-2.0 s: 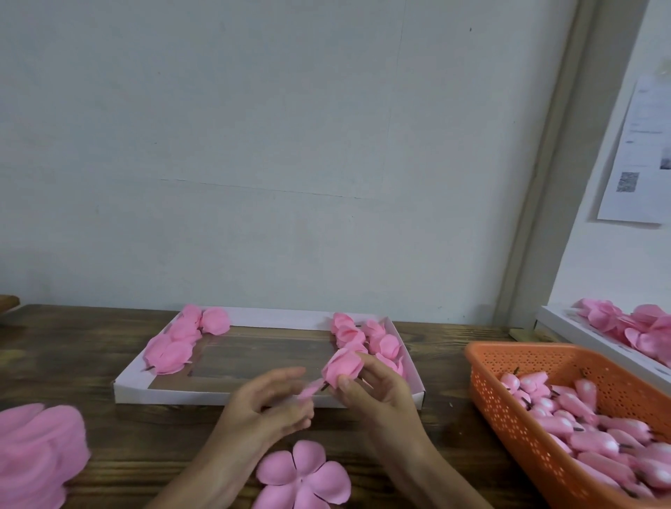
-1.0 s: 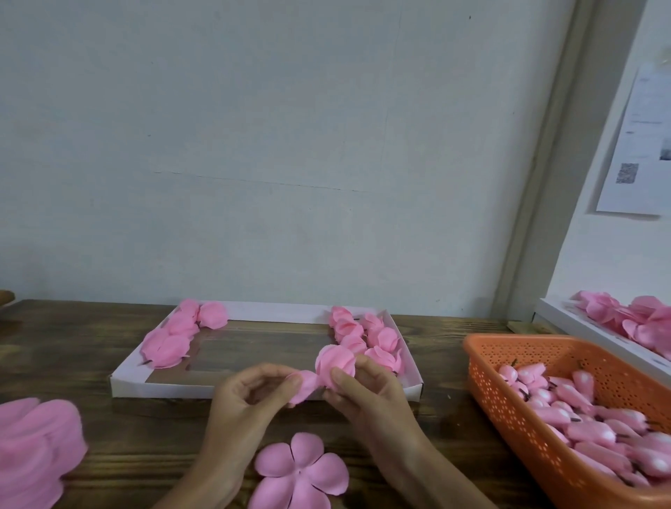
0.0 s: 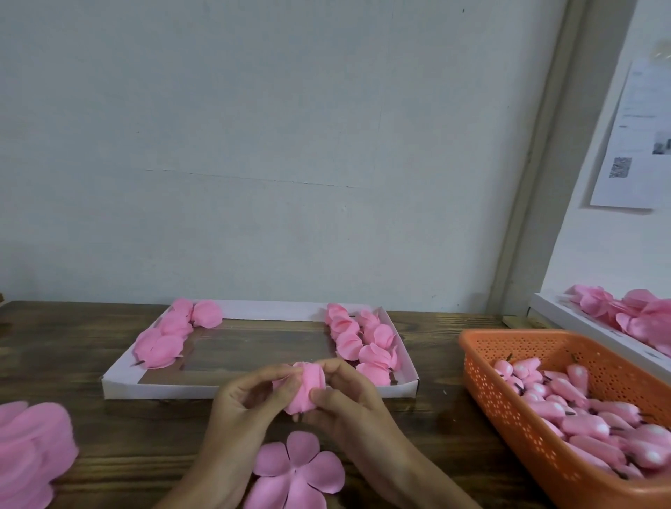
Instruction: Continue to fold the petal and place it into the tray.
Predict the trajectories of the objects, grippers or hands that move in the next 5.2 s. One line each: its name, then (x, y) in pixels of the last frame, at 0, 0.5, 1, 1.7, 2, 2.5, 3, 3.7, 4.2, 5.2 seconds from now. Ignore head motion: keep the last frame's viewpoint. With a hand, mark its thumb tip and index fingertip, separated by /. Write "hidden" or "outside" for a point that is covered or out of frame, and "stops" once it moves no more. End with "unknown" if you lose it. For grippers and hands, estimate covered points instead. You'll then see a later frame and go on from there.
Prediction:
pink rose bud: (304, 386) (293, 383) (290, 390) (292, 396) (287, 392) (287, 391) (290, 393) (298, 386) (297, 391) (309, 377)
left hand: (297, 390)/(300, 374) (298, 379)/(308, 372) (298, 385)/(307, 383) (298, 385)/(309, 390) (290, 380)/(303, 383) (288, 378)/(303, 385) (298, 379)/(309, 389) (317, 404)/(324, 377) (306, 418)/(306, 382) (304, 405)/(291, 369)
right hand: (308, 391)/(297, 374) (306, 389)/(312, 389) (314, 396)/(293, 370) (318, 394)/(312, 383) (313, 392)/(311, 384) (317, 400)/(316, 397) (303, 397)/(308, 390) (305, 394)/(321, 377) (298, 403)/(309, 380) (309, 388)/(323, 359)

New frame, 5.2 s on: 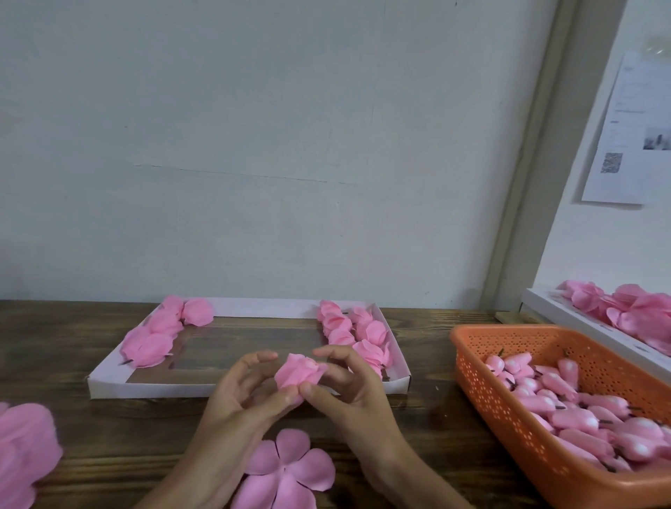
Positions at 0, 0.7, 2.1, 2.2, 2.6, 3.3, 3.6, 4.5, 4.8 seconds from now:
pink rose bud: (299, 374) (276, 402) (262, 392) (258, 392) (250, 393) (253, 399) (245, 395) (246, 394) (239, 391)
pink five-petal cutout: (286, 469) (286, 469) (286, 469) (286, 469) (286, 469) (286, 469) (286, 469) (286, 469) (303, 483)
left hand: (293, 402)/(282, 366) (304, 430)/(319, 418) (301, 397)/(297, 389) (302, 395)/(316, 390) (298, 392)/(299, 406) (308, 383)/(289, 419) (287, 375)/(274, 414) (288, 374)/(270, 421) (268, 361)/(267, 406)
right hand: (299, 385)/(313, 356) (285, 410)/(296, 385) (271, 423)/(280, 397) (267, 412)/(269, 394) (256, 418)/(250, 390) (276, 389)/(288, 384) (270, 418)/(271, 406) (260, 412)/(253, 406) (280, 398)/(273, 426)

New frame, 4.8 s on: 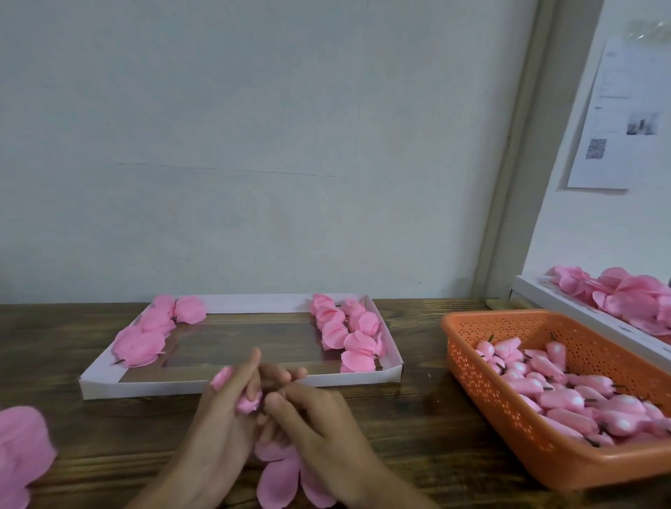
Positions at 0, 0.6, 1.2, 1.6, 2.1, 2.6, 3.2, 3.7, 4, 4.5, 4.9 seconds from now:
pink rose bud: (231, 385) (232, 382) (245, 393) (248, 394) (257, 403) (267, 411) (263, 407) (262, 408) (262, 407) (267, 411) (251, 396)
pink five-petal cutout: (290, 469) (297, 450) (309, 431) (312, 431) (323, 443) (326, 440) (326, 442) (324, 440) (325, 439) (325, 440) (319, 423)
left hand: (259, 355)/(259, 399) (276, 358)/(250, 408) (283, 420)/(254, 426) (281, 415)/(249, 420) (294, 432)/(281, 428) (300, 440)/(292, 425) (288, 436)/(297, 425) (287, 437)/(290, 431) (296, 436)/(297, 421) (303, 436)/(303, 425) (287, 419)/(262, 426)
right hand: (272, 390)/(266, 419) (295, 414)/(308, 418) (307, 401)/(317, 389) (318, 404)/(318, 389) (329, 407)/(317, 395) (329, 397)/(321, 392) (324, 376)/(331, 383) (316, 408)/(320, 407) (321, 409)/(312, 393) (319, 408)/(315, 385) (325, 389)/(315, 373)

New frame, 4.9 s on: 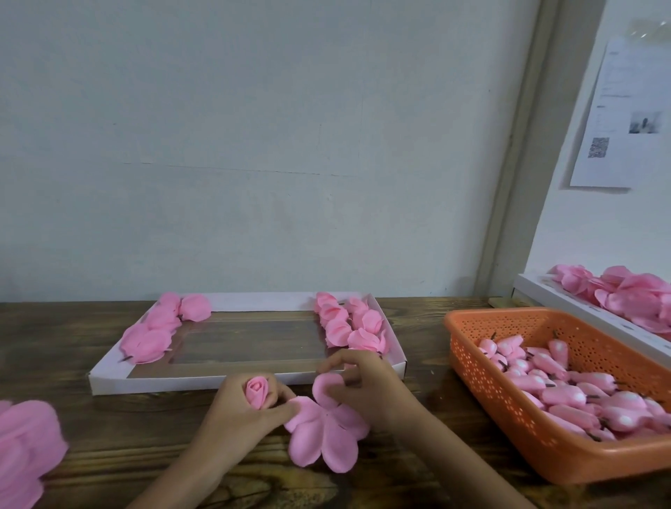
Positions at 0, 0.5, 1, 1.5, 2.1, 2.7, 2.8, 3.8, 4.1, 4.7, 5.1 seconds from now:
pink rose bud: (257, 391) (241, 379) (241, 379) (242, 378) (246, 385) (240, 379) (241, 378) (237, 371) stops
pink five-petal cutout: (325, 418) (318, 415) (311, 421) (333, 360) (333, 392) (376, 406) stops
pink five-petal cutout: hidden hidden (299, 442) (316, 411) (294, 423) (293, 404) (293, 404) (281, 407) (282, 401) (278, 402) (279, 408)
left hand: (292, 415)/(268, 421) (288, 407)/(249, 406) (302, 406)/(248, 406) (297, 406)/(248, 403) (282, 418)/(246, 407) (285, 405)/(289, 398) (294, 402)/(279, 404) (258, 337)/(287, 343) (253, 336)/(287, 340) (254, 342)/(288, 341) (248, 338)/(284, 339)
right hand: (330, 385)/(320, 370) (321, 381)/(318, 367) (290, 407)/(296, 381) (328, 344)/(326, 347) (326, 385)/(339, 395) (291, 379)/(302, 399) (290, 384)/(301, 398) (298, 380)/(278, 395) (292, 376)/(273, 393) (292, 385)/(277, 385) (288, 389)/(279, 394)

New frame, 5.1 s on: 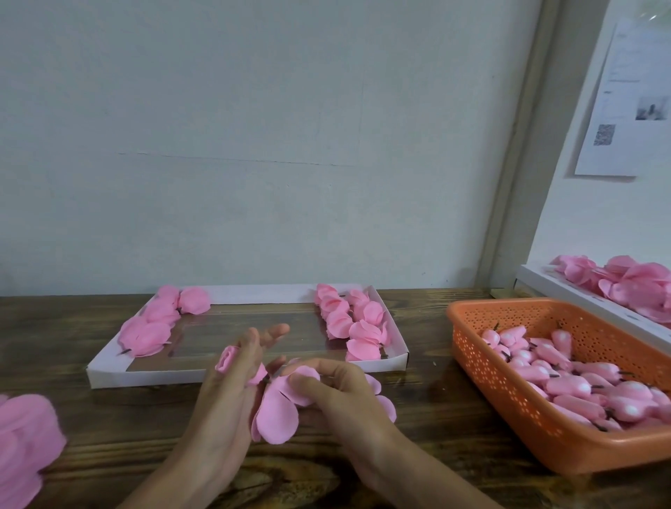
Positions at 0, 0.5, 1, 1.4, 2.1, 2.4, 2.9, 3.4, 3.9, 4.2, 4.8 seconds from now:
pink rose bud: (233, 363) (233, 363) (246, 368) (256, 370) (313, 356) (314, 361) (297, 374) (297, 373) (299, 367) (321, 340) (303, 375)
pink five-petal cutout: (280, 401) (278, 399) (274, 398) (277, 411) (290, 391) (289, 393) (284, 405) (285, 403) (287, 408) (302, 376) (291, 405)
left hand: (248, 330)/(285, 331) (250, 331)/(285, 331) (275, 341)/(298, 337) (284, 341)/(292, 355) (280, 368)/(288, 356) (280, 354)/(300, 358) (280, 363)/(274, 347) (279, 364)/(284, 356) (274, 358)/(287, 352) (287, 370)/(294, 363) (283, 367)/(286, 355)
right hand: (289, 381)/(281, 387) (291, 379)/(277, 382) (282, 379)/(281, 369) (272, 399)/(271, 365) (305, 373)/(309, 348) (308, 377)/(309, 349) (295, 387)/(294, 359) (294, 391)/(293, 362) (290, 382)/(294, 351) (314, 351)/(315, 329) (294, 386)/(292, 360)

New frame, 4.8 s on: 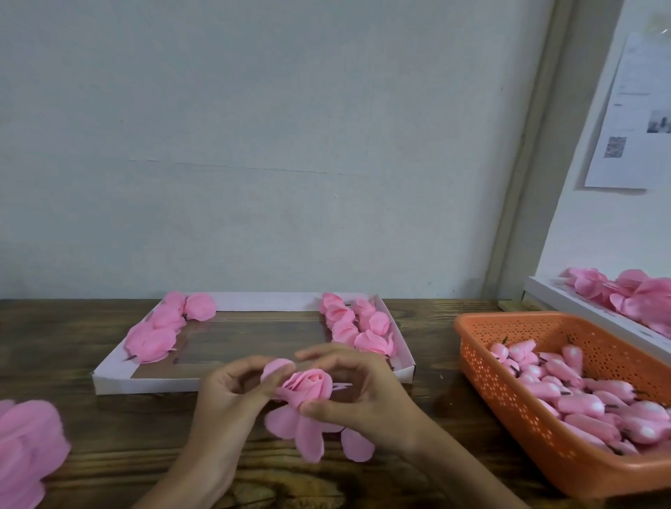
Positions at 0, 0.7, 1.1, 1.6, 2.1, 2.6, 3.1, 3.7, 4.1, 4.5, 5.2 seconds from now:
pink rose bud: (309, 387) (315, 382) (304, 396) (330, 355) (315, 379) (318, 376) (283, 418) (238, 404) (236, 400) (248, 402) (251, 399)
pink five-petal cutout: (297, 418) (300, 417) (289, 433) (307, 389) (296, 410) (301, 410) (284, 462) (264, 441) (256, 435) (254, 426) (255, 412)
left hand: (289, 378)/(292, 366) (295, 373)/(309, 371) (298, 373)/(308, 370) (310, 385)/(304, 365) (292, 376)/(294, 368) (269, 355)/(297, 355) (266, 354)/(307, 376) (217, 355)/(250, 377) (210, 350)/(245, 378) (223, 347)/(257, 387) (228, 345)/(260, 383)
right hand: (300, 398)/(298, 372) (298, 400)/(311, 367) (288, 412)/(301, 384) (317, 375)/(325, 343) (303, 393)/(311, 369) (301, 388)/(315, 366) (269, 430)/(275, 410) (263, 419)/(294, 393) (253, 436)/(285, 418) (257, 429)/(283, 415) (254, 435)/(269, 410)

